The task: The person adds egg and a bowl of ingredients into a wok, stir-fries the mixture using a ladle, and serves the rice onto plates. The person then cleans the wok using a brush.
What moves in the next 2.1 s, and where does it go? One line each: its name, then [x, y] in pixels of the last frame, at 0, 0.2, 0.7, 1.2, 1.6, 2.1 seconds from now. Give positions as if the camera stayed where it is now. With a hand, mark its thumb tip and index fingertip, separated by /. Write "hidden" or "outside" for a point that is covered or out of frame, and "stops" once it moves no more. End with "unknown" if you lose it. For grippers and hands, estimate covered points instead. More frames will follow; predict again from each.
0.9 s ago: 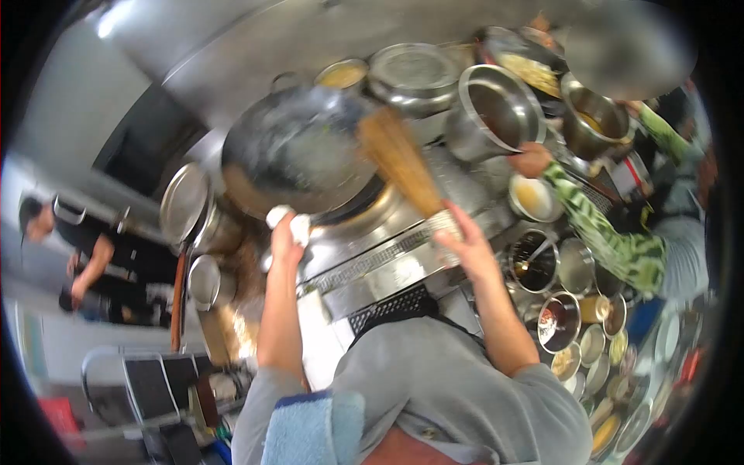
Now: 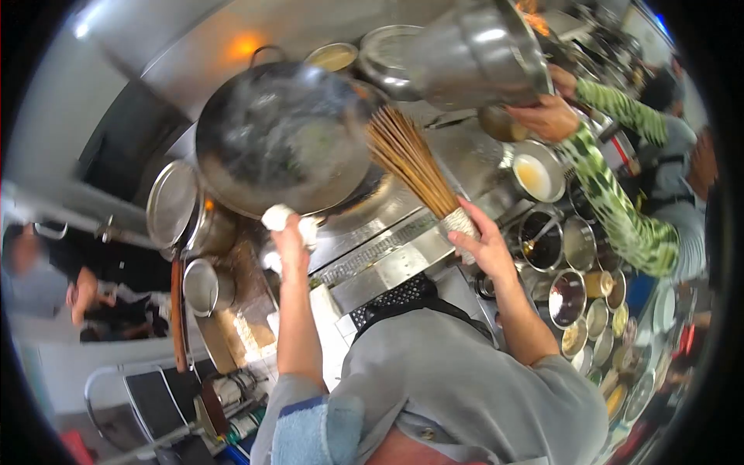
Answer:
large black wok: [289, 142] [269, 142] [270, 133] [278, 131] [274, 134] [318, 150]
bamboo wok brush: [421, 172] [364, 136] [256, 114] [314, 129] [333, 186] [466, 200]
white cloth: [288, 226] [283, 226] [289, 243] [294, 248] [290, 249] [315, 248]
left hand: [295, 216]/[295, 213] [292, 223]/[289, 217] [307, 239]/[295, 231] [309, 247]/[290, 237] [306, 250]/[292, 241] [317, 235]/[321, 236]
right hand: [453, 236]/[459, 202] [401, 189]/[406, 148] [295, 160]/[299, 122] [375, 159]/[354, 127] [371, 206]/[351, 175] [472, 228]/[475, 208]

